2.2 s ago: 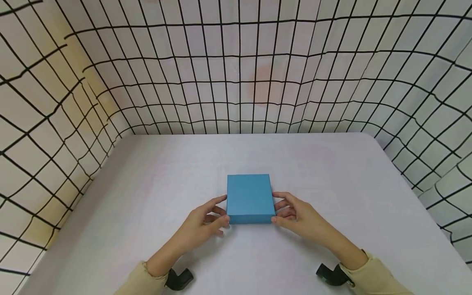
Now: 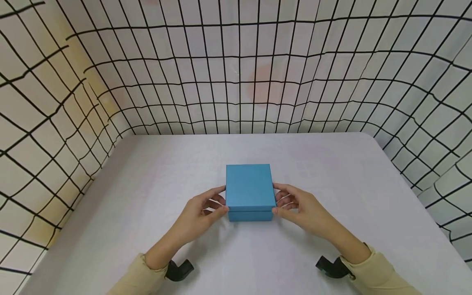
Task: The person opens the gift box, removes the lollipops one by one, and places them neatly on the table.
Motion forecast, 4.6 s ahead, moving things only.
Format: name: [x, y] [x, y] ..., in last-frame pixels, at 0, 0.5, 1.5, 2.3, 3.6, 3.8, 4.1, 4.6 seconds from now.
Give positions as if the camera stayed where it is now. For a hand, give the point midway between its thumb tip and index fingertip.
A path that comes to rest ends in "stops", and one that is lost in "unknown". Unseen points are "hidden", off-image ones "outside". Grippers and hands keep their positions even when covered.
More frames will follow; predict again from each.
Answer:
blue gift box lid: [250, 187] [245, 184] [211, 185] [187, 185] [172, 202] [173, 203] stops
left hand: [232, 198] [225, 195] [190, 191] [167, 195] [158, 212] stops
right hand: [275, 197] [272, 195] [241, 194] [219, 199] [198, 213] stops

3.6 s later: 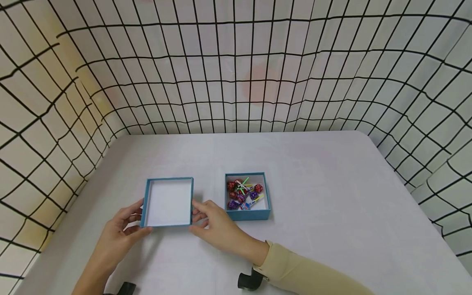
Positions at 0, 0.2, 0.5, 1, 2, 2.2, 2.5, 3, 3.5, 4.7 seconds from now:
left hand: [154, 212] [155, 214] [156, 215] [156, 215] [156, 206] [163, 202] [178, 197] [209, 198] [224, 200] [229, 200]
right hand: [194, 213] [195, 214] [194, 215] [193, 216] [193, 226] [196, 227] [208, 218] [239, 204] [255, 198] [248, 195]

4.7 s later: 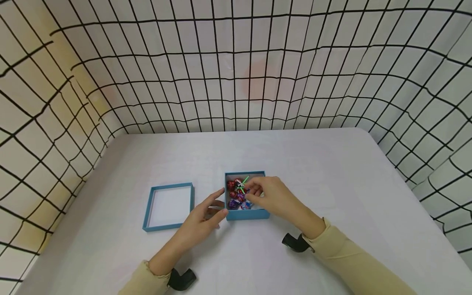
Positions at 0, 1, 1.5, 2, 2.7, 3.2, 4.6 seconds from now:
red lollipop with green stick: [237, 183] [237, 182] [237, 182] [236, 180] [252, 177] [269, 176] [286, 181]
right hand: [249, 194] [249, 192] [251, 187] [254, 183] [272, 182] [291, 177] [305, 178]

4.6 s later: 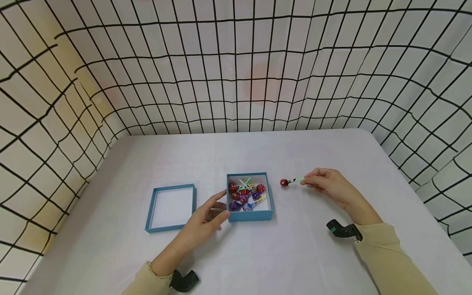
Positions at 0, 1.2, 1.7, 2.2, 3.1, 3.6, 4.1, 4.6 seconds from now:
red lollipop with green stick: [288, 182] [293, 184] [295, 185] [297, 189] [295, 189] [295, 189] [295, 189] hidden
right hand: [307, 179] [311, 179] [312, 180] [312, 180] [302, 174] [276, 171] [257, 174] [248, 178]

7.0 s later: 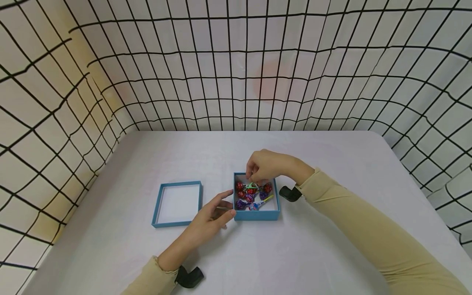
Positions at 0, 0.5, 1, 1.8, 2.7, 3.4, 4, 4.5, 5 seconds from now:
purple lollipop with white stick: [262, 194] [259, 193] [260, 193] [259, 187] [275, 181] [295, 187] [307, 194] [305, 199] [306, 199]
right hand: [253, 181] [259, 180] [266, 179] [274, 177] [297, 175] [319, 182] [331, 192] [328, 196] [327, 197]

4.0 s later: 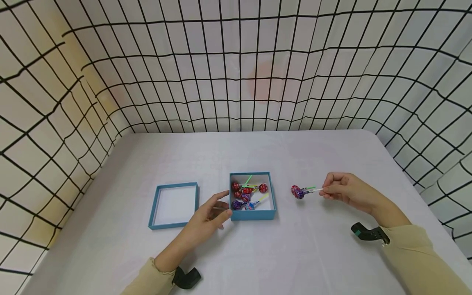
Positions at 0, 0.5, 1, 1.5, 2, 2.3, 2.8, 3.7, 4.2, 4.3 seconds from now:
right hand: [327, 190] [324, 194] [323, 195] [322, 197] [322, 197] [321, 196] [320, 195] [320, 185] [306, 175] [302, 173]

